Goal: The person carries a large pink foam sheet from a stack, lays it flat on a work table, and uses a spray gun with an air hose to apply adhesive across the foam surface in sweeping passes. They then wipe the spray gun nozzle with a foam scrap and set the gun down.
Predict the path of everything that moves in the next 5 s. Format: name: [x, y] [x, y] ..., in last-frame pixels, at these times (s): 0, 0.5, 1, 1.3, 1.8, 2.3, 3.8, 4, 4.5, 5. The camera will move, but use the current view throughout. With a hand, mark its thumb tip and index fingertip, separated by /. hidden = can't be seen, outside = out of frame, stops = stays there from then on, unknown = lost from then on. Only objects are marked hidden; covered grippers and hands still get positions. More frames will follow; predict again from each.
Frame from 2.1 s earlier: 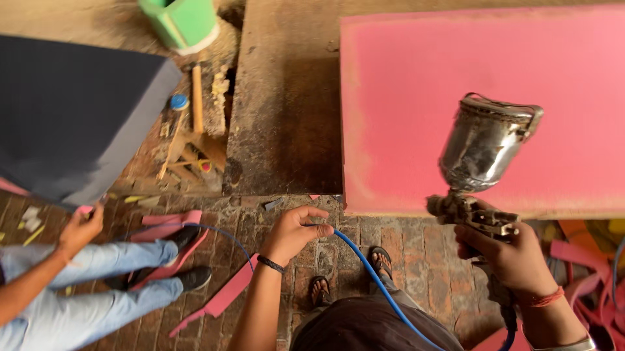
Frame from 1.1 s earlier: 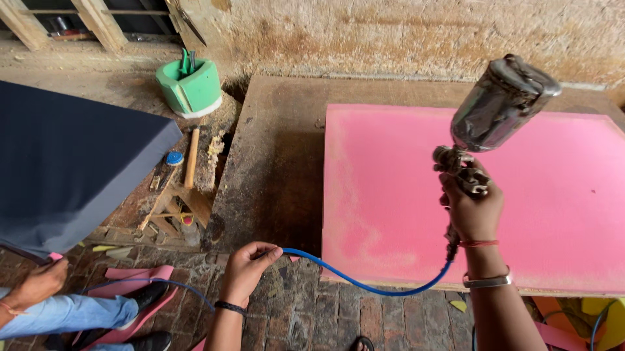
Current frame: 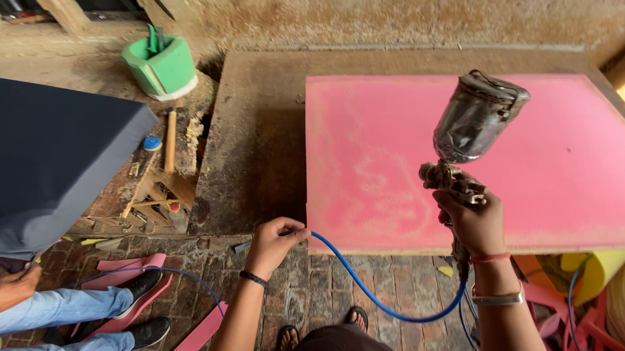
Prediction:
metal spray gun with cup: [462, 154] [514, 104] [552, 227] [558, 173] [606, 141] [612, 215] outside outside outside outside
blue air hose: [339, 256] [335, 236] [382, 291] [362, 259] [381, 250] [430, 287] [522, 263] [514, 252] [571, 283] [546, 261]
left hand: [307, 233]/[303, 230] [297, 223]/[294, 224] [355, 256]/[345, 245] [331, 232]/[323, 231] [347, 234]/[337, 233] [401, 258]/[390, 250] [487, 252]/[472, 251] [477, 247]/[463, 248] [541, 263]/[516, 252] [512, 252]/[496, 249]
right hand: [438, 193]/[441, 178] [475, 146]/[480, 133] [522, 263]/[525, 253] [514, 209]/[516, 201] [558, 174]/[568, 159] [573, 245]/[573, 237] outside outside outside outside

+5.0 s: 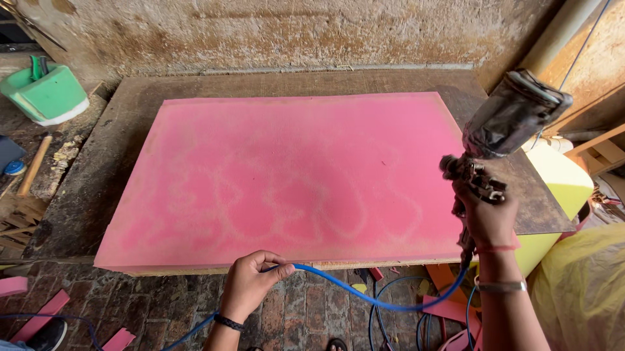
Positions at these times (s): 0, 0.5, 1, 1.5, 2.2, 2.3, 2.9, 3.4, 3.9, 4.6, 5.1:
metal spray gun with cup: [486, 151] [454, 197] [484, 152] [486, 107] [488, 218] [506, 208] [496, 139] [516, 201] [554, 248] [496, 98] [513, 112]
blue air hose: [327, 276] [336, 310] [336, 289] [337, 266] [371, 318] [366, 305] [345, 276] [364, 301] [364, 308] [392, 251] [406, 251]
left hand: [290, 268]/[284, 265] [303, 289]/[294, 278] [298, 280]/[290, 275] [301, 274]/[294, 273] [339, 296]/[330, 285] [334, 287]/[326, 279] [308, 273]/[303, 269] [331, 283]/[321, 274] [335, 286]/[328, 276] [362, 253]/[352, 254] [377, 252]/[364, 247]
right hand: [457, 185]/[460, 178] [439, 226]/[439, 217] [459, 185]/[461, 174] [459, 138]/[462, 138] [478, 245]/[478, 244] [484, 236]/[485, 237] [473, 168]/[470, 165] [494, 228]/[496, 230] [521, 266]/[522, 263] [479, 126]/[479, 125] [497, 141]/[497, 138]

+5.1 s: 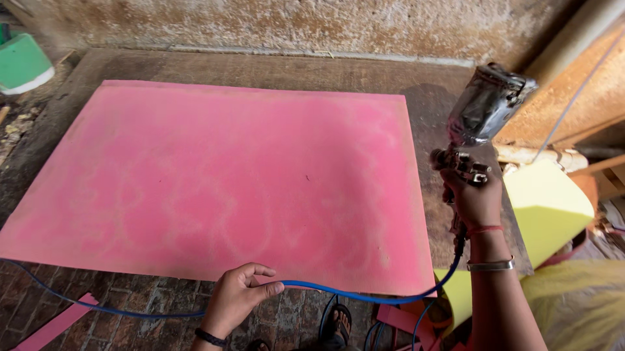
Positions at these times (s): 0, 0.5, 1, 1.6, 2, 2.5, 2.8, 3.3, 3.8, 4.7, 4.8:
metal spray gun with cup: [469, 139] [477, 292] [492, 171] [478, 218] [416, 265] [329, 244] [270, 206] [190, 130] [134, 85] [113, 139] [114, 121]
blue air hose: [317, 287] outside [307, 302] [314, 317] [269, 339] [212, 342] [185, 331] [144, 289] [88, 261] [56, 266] [57, 262]
left hand: [280, 285]/[274, 275] [280, 330]/[279, 308] [268, 301]/[264, 290] [279, 300]/[274, 284] [240, 315]/[238, 295] [178, 324]/[179, 306] [146, 318]/[146, 302] [95, 295]/[93, 288] [35, 274]/[42, 272] [16, 258]/[27, 248] [10, 254]/[24, 247]
right hand: [445, 172]/[446, 167] [454, 322]/[455, 320] [459, 203]/[462, 202] [454, 249]/[455, 247] [389, 303]/[396, 281] [310, 280]/[316, 263] [261, 248]/[265, 226] [190, 170]/[190, 152] [131, 127]/[134, 108] [104, 178]/[117, 159] [105, 158]/[118, 139]

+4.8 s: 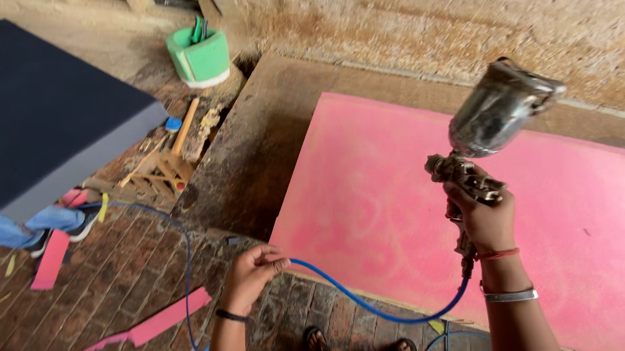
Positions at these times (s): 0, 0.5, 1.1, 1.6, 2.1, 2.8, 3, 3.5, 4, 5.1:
metal spray gun with cup: [475, 151] [553, 235] outside outside outside outside outside outside outside outside
blue air hose: [322, 275] [389, 324] [488, 347] [490, 343] outside outside outside [531, 344] outside outside
left hand: [287, 259]/[282, 252] [364, 295]/[356, 279] [456, 317]/[435, 294] [454, 318]/[435, 298] [493, 340]/[474, 312] outside/[491, 322] [489, 326]/[465, 302] [496, 325]/[476, 310] outside/[522, 333] outside
right hand: [450, 187]/[455, 168] [537, 268]/[534, 254] outside outside outside outside outside outside outside outside

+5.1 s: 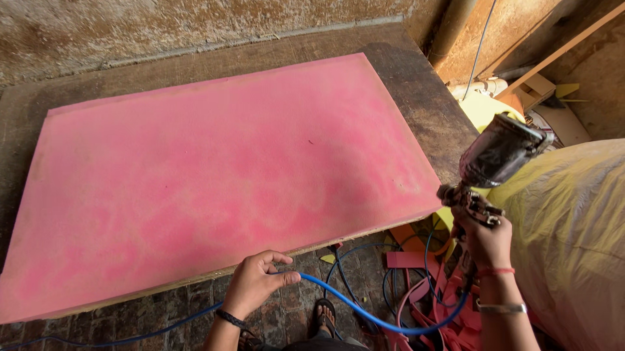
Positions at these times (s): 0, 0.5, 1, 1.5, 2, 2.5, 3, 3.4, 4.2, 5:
metal spray gun with cup: [481, 181] [339, 168] [152, 203] outside outside outside outside outside outside outside
blue air hose: [329, 290] [251, 326] outside outside outside outside outside outside outside outside
left hand: [298, 276]/[288, 263] [210, 317]/[203, 299] outside outside outside outside outside outside outside outside
right hand: [457, 206]/[458, 203] [347, 208]/[325, 210] [182, 251]/[138, 231] [18, 270]/outside outside outside outside outside outside outside

